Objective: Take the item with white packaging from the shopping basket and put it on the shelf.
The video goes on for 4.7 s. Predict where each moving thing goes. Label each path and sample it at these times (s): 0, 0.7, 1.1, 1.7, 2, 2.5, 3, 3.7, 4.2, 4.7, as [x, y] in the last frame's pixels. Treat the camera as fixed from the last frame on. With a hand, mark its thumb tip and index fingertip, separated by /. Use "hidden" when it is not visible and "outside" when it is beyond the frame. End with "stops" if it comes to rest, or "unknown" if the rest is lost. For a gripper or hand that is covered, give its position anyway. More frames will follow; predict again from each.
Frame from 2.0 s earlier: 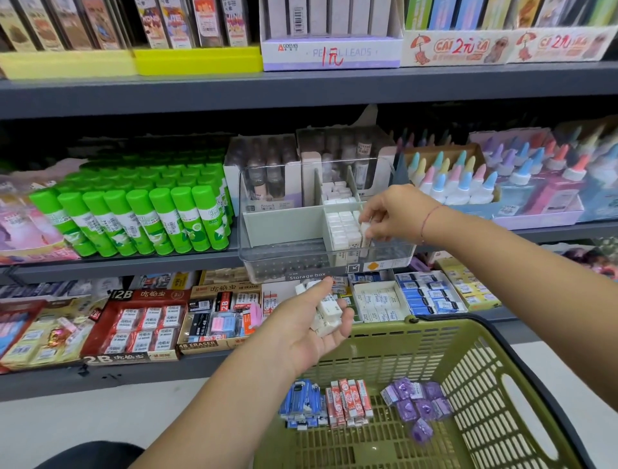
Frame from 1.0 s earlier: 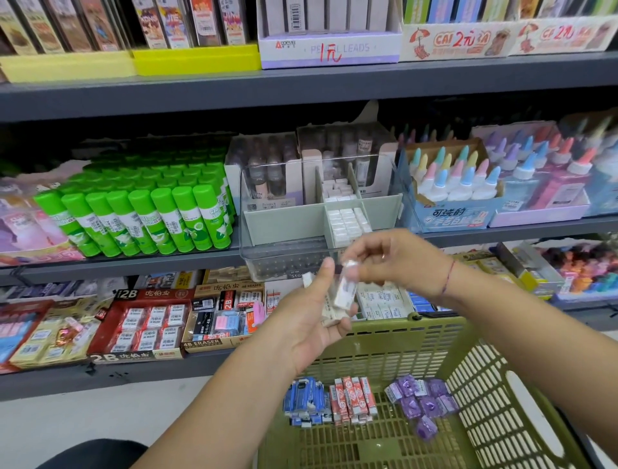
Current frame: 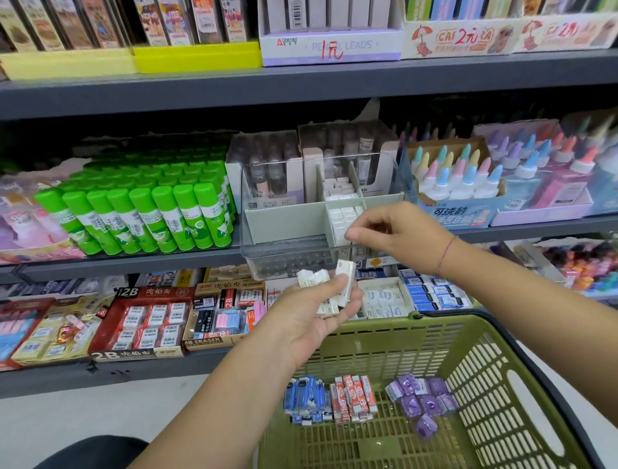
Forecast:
bunch of white erasers: [318, 285] [301, 279] [290, 275] [282, 276] [282, 277] [303, 270] [314, 263] [259, 257] [259, 257] [271, 257]
white eraser: [344, 281] [399, 224] [383, 223] [373, 222] [370, 228] [370, 238] hidden hidden hidden hidden
white eraser: hidden hidden hidden hidden hidden hidden [332, 257] [345, 231] [346, 243] [346, 243]
left hand: [354, 283]/[347, 281] [327, 269]/[328, 269] [313, 265]/[314, 265] [301, 262]/[304, 262] [301, 261]/[304, 261] [321, 253]/[328, 257] [341, 271]/[343, 260] [278, 251]/[283, 246] [278, 249]/[283, 247] [283, 251]/[281, 245]
right hand: [344, 233]/[348, 241] [401, 228]/[378, 213] [380, 221]/[377, 200] [356, 232]/[375, 210] [358, 226]/[367, 222] [365, 229]/[371, 229] [334, 255]/[333, 252] [342, 231]/[343, 225] [346, 244]/[345, 240] [338, 265]/[344, 230]

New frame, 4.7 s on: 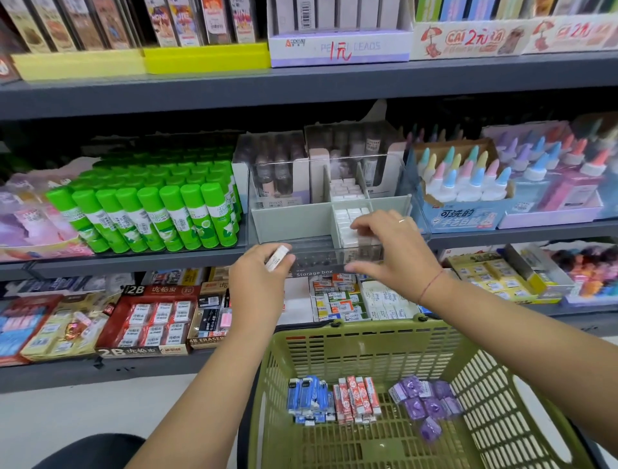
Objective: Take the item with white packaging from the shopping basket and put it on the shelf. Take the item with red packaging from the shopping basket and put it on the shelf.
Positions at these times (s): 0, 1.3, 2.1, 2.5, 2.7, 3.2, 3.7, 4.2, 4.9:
bunch of white erasers: [277, 257] [353, 241] [367, 229] [367, 241] [367, 241] [367, 241] [367, 241] [367, 241] hidden
bunch of red erasers: [359, 396] [359, 396] [359, 396] [359, 396] [359, 396] [359, 396] [352, 385] [373, 381] [381, 341]
left hand: [289, 251]/[287, 246] [340, 257]/[333, 232] [294, 250]/[302, 244] [295, 251]/[302, 244] [294, 250]/[302, 244] [279, 325]/[264, 318] [275, 357]/[259, 370] [275, 357]/[260, 368] [374, 289]/[399, 304]
right hand: [343, 266]/[350, 232] [357, 237]/[354, 227] [359, 218]/[357, 212] [361, 257]/[367, 237] [360, 265]/[366, 244] [359, 401]/[366, 387] [330, 393]/[370, 389] [358, 387]/[387, 387] [357, 311]/[369, 279]

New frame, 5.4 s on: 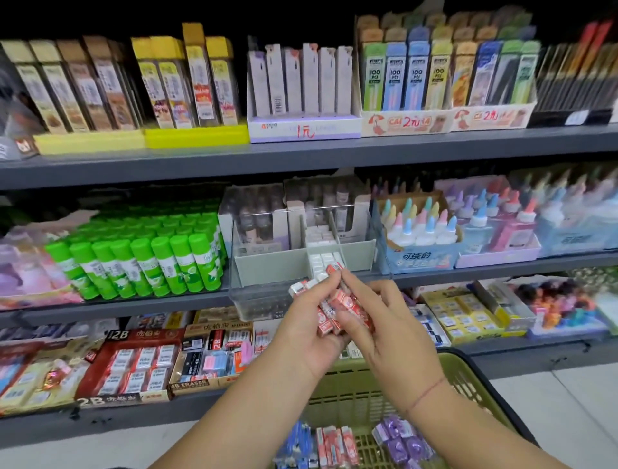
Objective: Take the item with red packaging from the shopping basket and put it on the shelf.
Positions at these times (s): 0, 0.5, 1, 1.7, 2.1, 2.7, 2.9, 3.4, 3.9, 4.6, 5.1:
bunch of red erasers: [326, 300] [288, 232] [286, 244] [294, 244] [294, 246] [295, 249] [291, 246] [292, 246] [294, 245] [296, 247] [299, 248]
red eraser: hidden [326, 259] [339, 216] [343, 224] [341, 229] hidden hidden hidden hidden hidden hidden
red eraser: hidden hidden hidden hidden hidden [312, 255] [323, 248] [345, 226] [346, 229] stops
left hand: [348, 275]/[358, 281] [326, 250]/[330, 241] [307, 243]/[313, 247] [310, 249]/[313, 252] [309, 252]/[313, 255] [322, 258]/[317, 258] [316, 255]/[314, 256] [312, 257]/[311, 257] [315, 257]/[310, 257] [316, 257]/[315, 259] [321, 254]/[320, 256]
right hand: [338, 317]/[332, 266] [330, 262]/[318, 250] [350, 215]/[346, 208] [343, 218]/[339, 210] [338, 224]/[336, 218] [301, 240]/[307, 238] [321, 237]/[320, 228] [346, 218]/[342, 212] [345, 218]/[340, 216] [341, 219]/[340, 215] [335, 216]/[334, 217]

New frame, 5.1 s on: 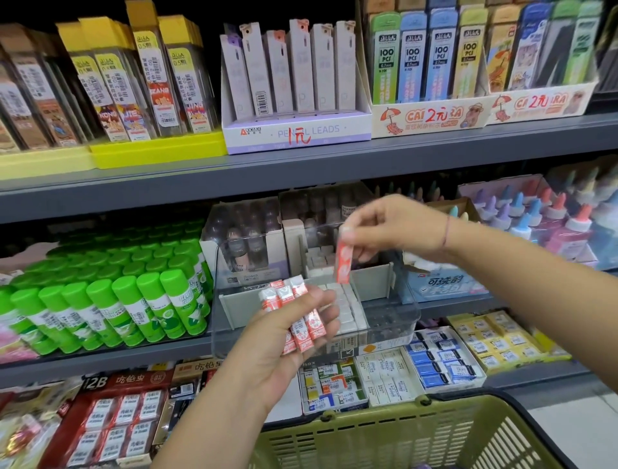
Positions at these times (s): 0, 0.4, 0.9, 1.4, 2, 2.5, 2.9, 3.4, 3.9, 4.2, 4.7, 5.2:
red eraser: [344, 256] [365, 241] [361, 252] [361, 254] [366, 255] [365, 247] [368, 233] [360, 255] stops
red eraser: hidden hidden hidden hidden hidden hidden hidden hidden hidden hidden [320, 302] [343, 273]
left hand: [326, 298]/[326, 294] [325, 300]/[323, 295] [327, 304]/[325, 297] [328, 304]/[326, 299] [328, 305]/[324, 297] [328, 304]/[326, 297] [325, 302]/[323, 294] [326, 303]/[324, 295] [324, 302]/[322, 296] [321, 297]/[322, 292] [334, 307]/[341, 300] [335, 302]/[333, 300]
right hand: [342, 241]/[341, 242] [363, 233]/[362, 223] [359, 236]/[364, 225] [360, 232]/[364, 228] [367, 236]/[364, 233] [367, 235]/[360, 230] [370, 219]/[366, 212] [362, 237]/[354, 233] [366, 235]/[358, 235] [361, 239]/[356, 235] [339, 233]/[340, 230] [348, 261]/[342, 260]

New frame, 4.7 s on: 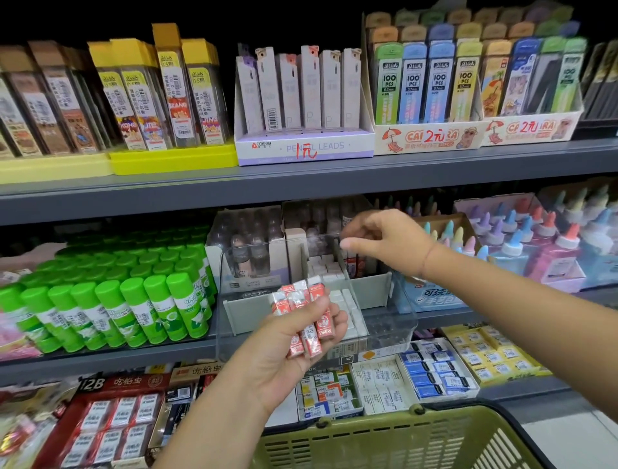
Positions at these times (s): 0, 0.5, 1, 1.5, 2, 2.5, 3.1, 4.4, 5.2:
bunch of red erasers: [301, 316] [297, 312] [291, 310] [292, 313] [296, 313] [295, 317] [289, 312] [283, 310] [286, 316]
red eraser: [322, 308] [344, 281] [370, 257] [368, 262] [369, 265] hidden hidden hidden hidden
red eraser: hidden hidden hidden hidden [312, 302] [330, 284] [350, 258] hidden hidden
red eraser: hidden hidden hidden hidden hidden hidden [304, 317] [361, 258] [354, 264]
left hand: [335, 313]/[341, 307] [336, 308]/[334, 307] [325, 302]/[324, 298] [326, 305]/[322, 301] [329, 313]/[336, 312] [332, 312]/[335, 313] [310, 298]/[319, 299] [302, 294]/[307, 302] [321, 302]/[326, 301]
right hand: [340, 243]/[341, 240] [349, 270]/[343, 268] [367, 238]/[361, 235] [378, 235]/[372, 230] [359, 244]/[365, 240] [331, 269]/[324, 265] [347, 255]/[343, 246] [362, 249]/[361, 242] [353, 254]/[351, 246]

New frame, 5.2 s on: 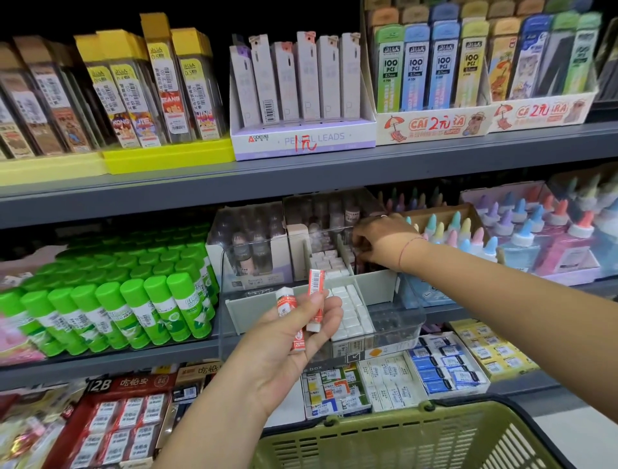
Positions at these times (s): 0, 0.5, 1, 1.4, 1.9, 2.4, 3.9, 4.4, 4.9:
bunch of red erasers: [289, 314] [294, 313] [282, 301] [285, 296] [264, 303] [261, 300] [264, 303] [276, 300] [283, 295]
red eraser: [316, 298] [325, 302] [379, 245] hidden hidden hidden hidden hidden hidden
red eraser: hidden hidden hidden [324, 283] [310, 291] [309, 287] [310, 291] [324, 284] [350, 261]
left hand: [324, 300]/[330, 298] [330, 304]/[332, 296] [301, 281]/[316, 298] [317, 283]/[322, 287] [300, 288]/[302, 300] [295, 285]/[298, 295] [301, 288]/[303, 299] [308, 289]/[315, 294] [301, 275]/[314, 290]
right hand: [356, 249]/[354, 241] [319, 294]/[319, 289] [383, 237]/[379, 226] [342, 283]/[334, 273] [324, 230]/[357, 279] [325, 246]/[350, 267] [359, 250]/[358, 242] [325, 254]/[326, 255] [346, 272]/[328, 241]

